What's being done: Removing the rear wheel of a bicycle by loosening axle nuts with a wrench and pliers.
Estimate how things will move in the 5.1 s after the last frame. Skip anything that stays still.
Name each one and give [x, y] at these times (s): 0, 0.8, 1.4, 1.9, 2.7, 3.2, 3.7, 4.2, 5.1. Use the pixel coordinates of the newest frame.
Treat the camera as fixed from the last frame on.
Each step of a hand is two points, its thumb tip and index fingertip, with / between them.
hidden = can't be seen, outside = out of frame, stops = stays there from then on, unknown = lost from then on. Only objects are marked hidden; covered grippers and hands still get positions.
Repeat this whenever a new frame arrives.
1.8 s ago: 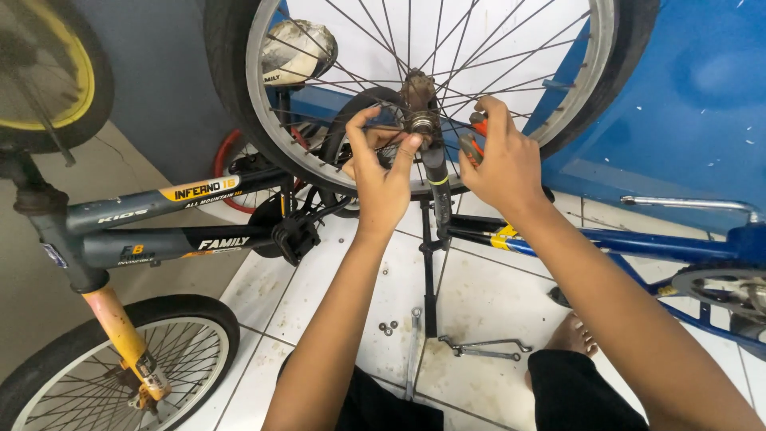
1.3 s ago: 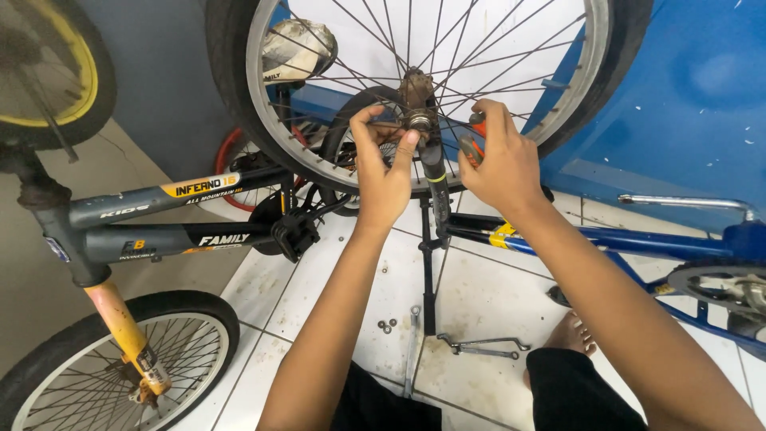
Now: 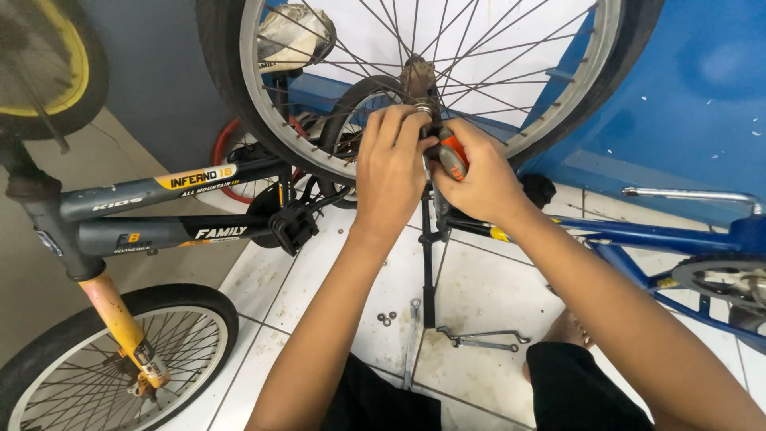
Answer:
orange-handled pliers: [452, 157] [486, 175] [552, 291] [504, 329] [449, 294] [436, 291] [383, 284] [392, 290] [323, 293]
dark offset ring wrench: [486, 334] [486, 334] [486, 334] [486, 337] [486, 343] [484, 337] [472, 321] [477, 314] [350, 284]
small silver combination wrench: [485, 345] [485, 345] [485, 345] [480, 344] [472, 343] [479, 332] [471, 319] [478, 319] [351, 286]
left hand: [435, 134]/[428, 121] [434, 190]/[439, 151] [537, 308]/[547, 251] [519, 345]/[494, 286] [462, 283]/[453, 272] [446, 270]/[441, 259] [382, 260]/[380, 252] [400, 269]/[397, 259] [331, 302]/[323, 287]
right hand: [435, 164]/[436, 139] [457, 175]/[468, 158] [509, 269]/[508, 247] [486, 307]/[490, 286] [480, 344]/[478, 337] [484, 337]/[482, 330] [479, 341]/[479, 335] [479, 331]/[487, 323] [350, 291]/[352, 288]

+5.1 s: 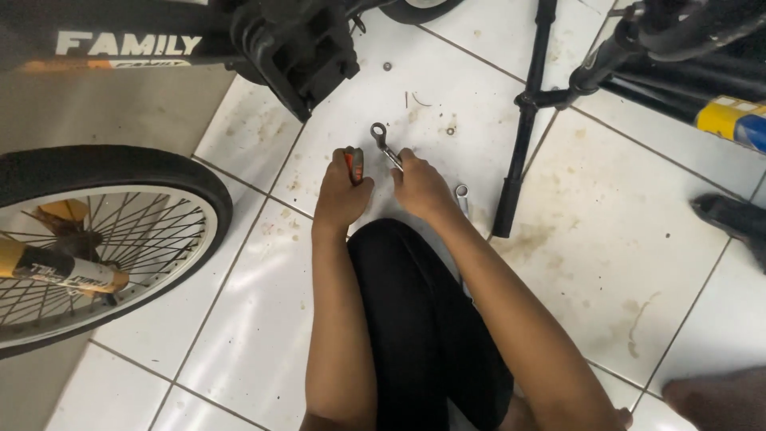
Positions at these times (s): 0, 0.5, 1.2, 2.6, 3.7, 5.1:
orange-handled pliers: [354, 169] [353, 164] hidden [375, 183] stops
dark offset ring wrench: [399, 164] [403, 184] [414, 166] [412, 159] [413, 176] [413, 176]
small silver combination wrench: [399, 165] [400, 181] [409, 167] [374, 152] [384, 164] [387, 164]
left hand: [365, 184]/[355, 159] [365, 186]/[349, 156] [409, 159]/[409, 149] [373, 134]/[384, 137] [395, 151]/[401, 140] [397, 156]/[404, 142]
right hand: [396, 173]/[398, 167] [391, 182]/[398, 168] [403, 173]/[403, 157] [413, 170]/[418, 154] [451, 207]/[447, 188] [432, 207]/[428, 198]

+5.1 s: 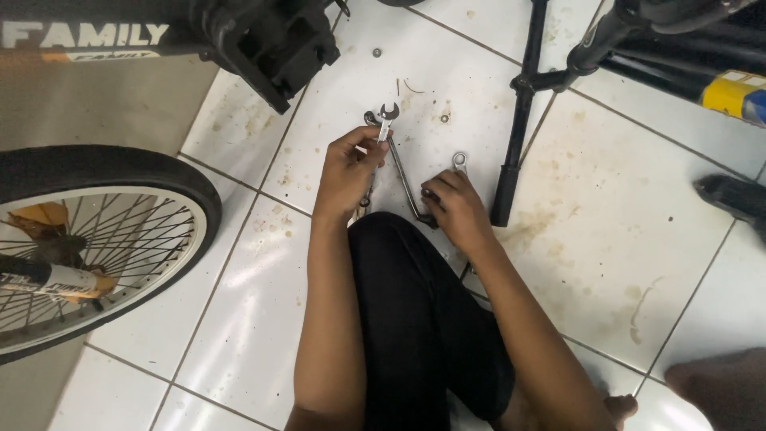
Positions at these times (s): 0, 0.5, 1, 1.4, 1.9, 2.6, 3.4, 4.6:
small silver combination wrench: [376, 156] [382, 162] [381, 158] [385, 157] [387, 156] [389, 159] hidden [400, 175]
small metal nut: hidden hidden hidden hidden [439, 193] [469, 173] [507, 199] hidden
left hand: [385, 147]/[392, 132] [384, 153]/[392, 138] [383, 155]/[391, 139] [381, 155]/[394, 141] [381, 155]/[394, 140] [390, 163]/[386, 148] [480, 193]/[484, 155] outside
right hand: [425, 199]/[420, 189] [436, 185]/[428, 183] [434, 199]/[429, 184] [438, 188]/[432, 174] [431, 198]/[429, 189] [476, 173]/[480, 154] [508, 203]/[506, 186] outside

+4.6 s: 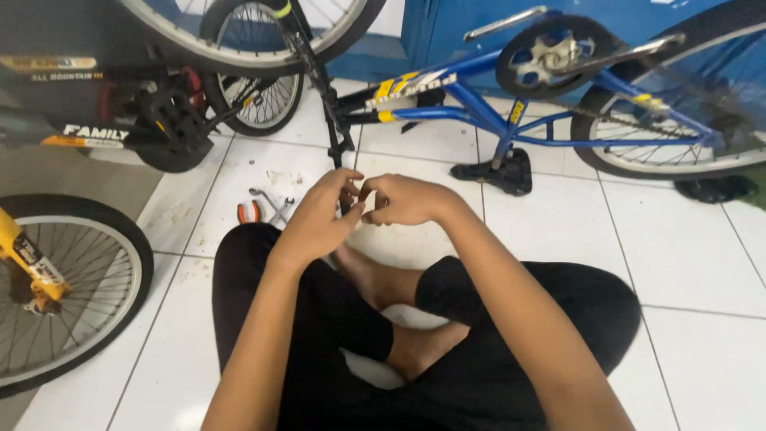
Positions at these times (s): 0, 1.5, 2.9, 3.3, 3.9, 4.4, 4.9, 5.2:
small metal nut: hidden [321, 120] [315, 89] stops
left hand: [359, 208]/[361, 178] [334, 116]/[337, 117] [312, 89]/[313, 87] [309, 86]/[312, 89] stops
right hand: [366, 221]/[359, 205] [372, 138]/[366, 129] [333, 80]/[327, 77] stops

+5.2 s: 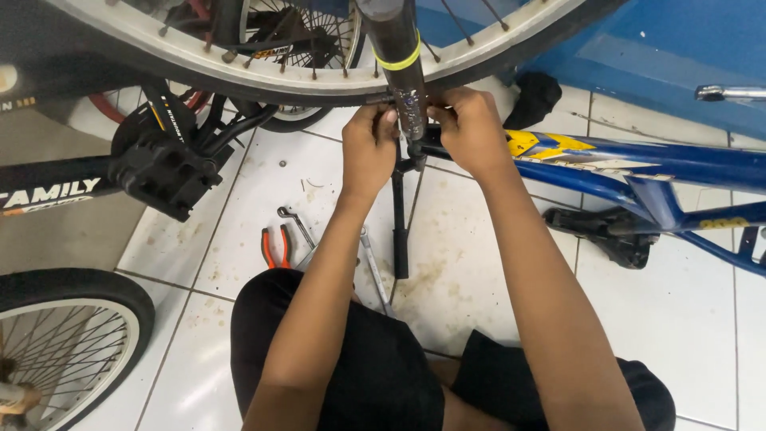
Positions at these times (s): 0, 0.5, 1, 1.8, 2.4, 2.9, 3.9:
left hand: [389, 109]/[395, 116] [388, 108]/[393, 115] [386, 105]/[396, 111] [381, 107]/[394, 115] [391, 105]/[393, 118] [388, 106]/[390, 119] [385, 144]/[386, 122]

